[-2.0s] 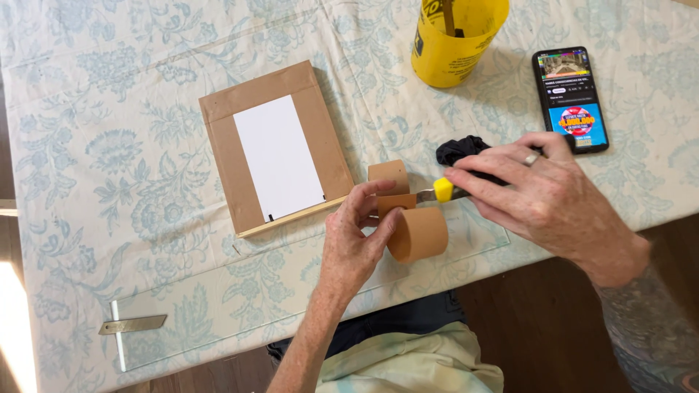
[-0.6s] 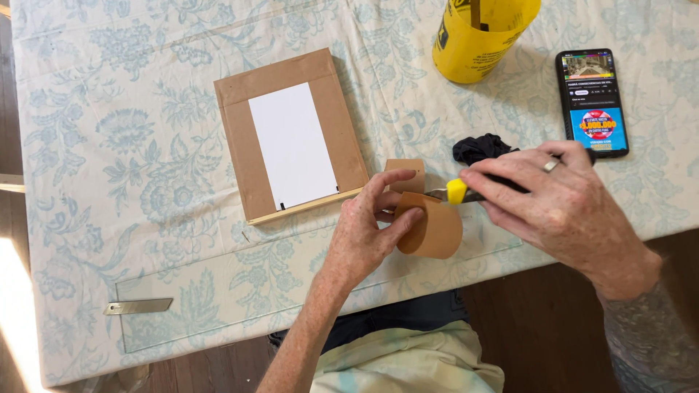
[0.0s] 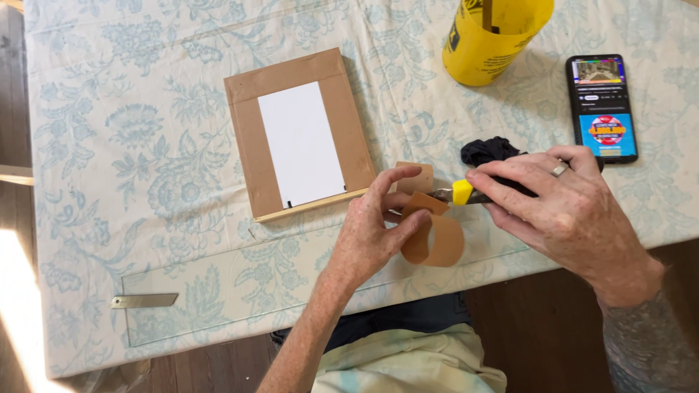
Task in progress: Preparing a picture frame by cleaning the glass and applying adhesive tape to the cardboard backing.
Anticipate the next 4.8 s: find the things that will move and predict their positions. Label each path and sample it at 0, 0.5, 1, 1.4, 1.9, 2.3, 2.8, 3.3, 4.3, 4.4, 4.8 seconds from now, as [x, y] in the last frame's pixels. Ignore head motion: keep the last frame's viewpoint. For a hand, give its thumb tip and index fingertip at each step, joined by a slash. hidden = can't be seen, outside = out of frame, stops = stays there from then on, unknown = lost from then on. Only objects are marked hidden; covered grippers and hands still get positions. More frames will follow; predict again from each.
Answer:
black and yellow utility knife: [497, 186] [495, 185] [498, 184] [587, 186] [578, 198] stops
roll of brown paper tape: [415, 178] [415, 178] [415, 178] [415, 178] [415, 178] [432, 147] [402, 93] stops
strip of brown paper tape: [433, 231] [433, 231] [434, 233] [422, 247] [423, 267] [395, 274] [393, 265] [402, 249] [393, 245] [378, 235] [403, 264]
left hand: [425, 212]/[420, 171] [421, 213]/[415, 170] [424, 214]/[418, 173] [425, 222]/[429, 203] [425, 226]/[428, 180] [371, 239]/[377, 229] [369, 238]/[352, 234] [375, 235]/[335, 230] [309, 217]/[300, 211] [289, 230]/[282, 233] [367, 355]/[368, 334]
right hand: [487, 195]/[468, 174] [486, 196]/[468, 175] [488, 195]/[469, 175] [571, 193]/[585, 154] [504, 184]/[499, 159] [450, 150]/[432, 118] [407, 79]/[413, 64] [387, 237]/[370, 224] [442, 290]/[445, 273] [451, 265]/[449, 257] [379, 222]/[377, 208]

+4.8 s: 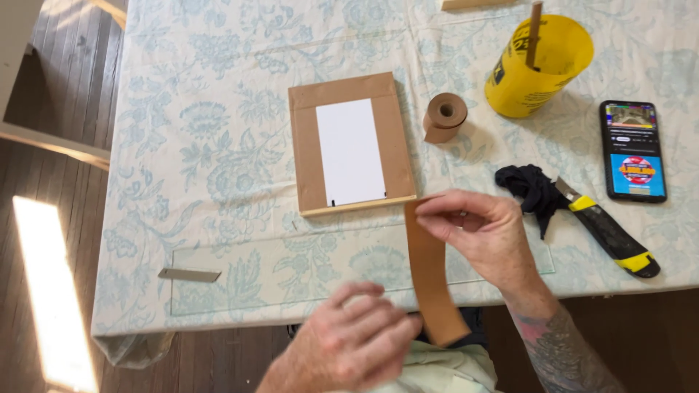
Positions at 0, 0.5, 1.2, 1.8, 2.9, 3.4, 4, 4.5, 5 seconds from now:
strip of brown paper tape: [429, 273] [425, 282] [363, 257] [375, 263] [375, 263] [375, 263] [339, 261] [336, 263] [351, 261]
foam brush with wooden handle: [533, 38] [533, 38] [533, 38] [542, 46] [579, 46] [605, 160] [380, 255] [377, 257] [395, 256]
left hand: [405, 332]/[408, 313] [369, 222]/[372, 224] [312, 238]/[318, 230] [546, 102]/[532, 23] [544, 115]/[551, 37] [460, 144]/[440, 104] [314, 259]/[310, 246] [314, 271]/[318, 263] [315, 270]/[316, 266]
right hand: [422, 221]/[422, 208] [401, 279]/[405, 258] [445, 216]/[440, 191] [534, 47]/[545, 50] [569, 50]/[592, 47] [640, 173]/[617, 159] [386, 253]/[390, 244] [379, 258]/[381, 251] [393, 258]/[396, 249]

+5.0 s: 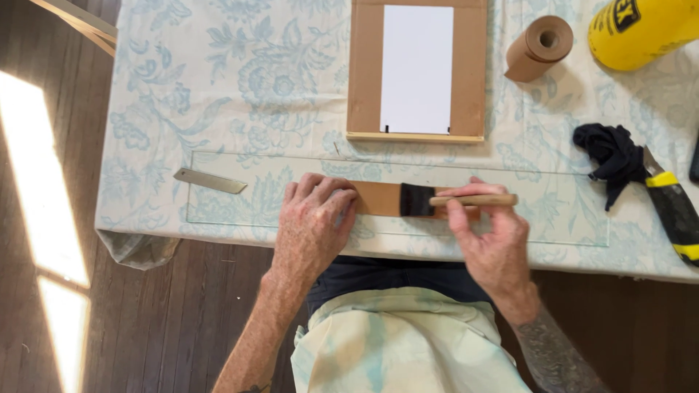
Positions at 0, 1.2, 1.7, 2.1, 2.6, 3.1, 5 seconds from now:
strip of brown paper tape: [386, 200] [402, 202] [377, 202] [399, 203] [402, 202] [389, 201] [406, 207]
foam brush with wooden handle: [454, 201] [537, 219] [433, 194] [536, 205] [588, 214] [407, 192] outside
left hand: [352, 202]/[356, 197] [351, 201]/[351, 200] [346, 203]/[349, 197] [346, 204]/[350, 195] [349, 205]/[355, 192] [477, 258]/[439, 219] [420, 214]/[439, 194]
right hand: [450, 202]/[454, 194] [533, 222]/[531, 216] [423, 204]/[425, 196] [519, 207]/[516, 205] [574, 211]/[579, 207] [399, 201]/[405, 189] unknown

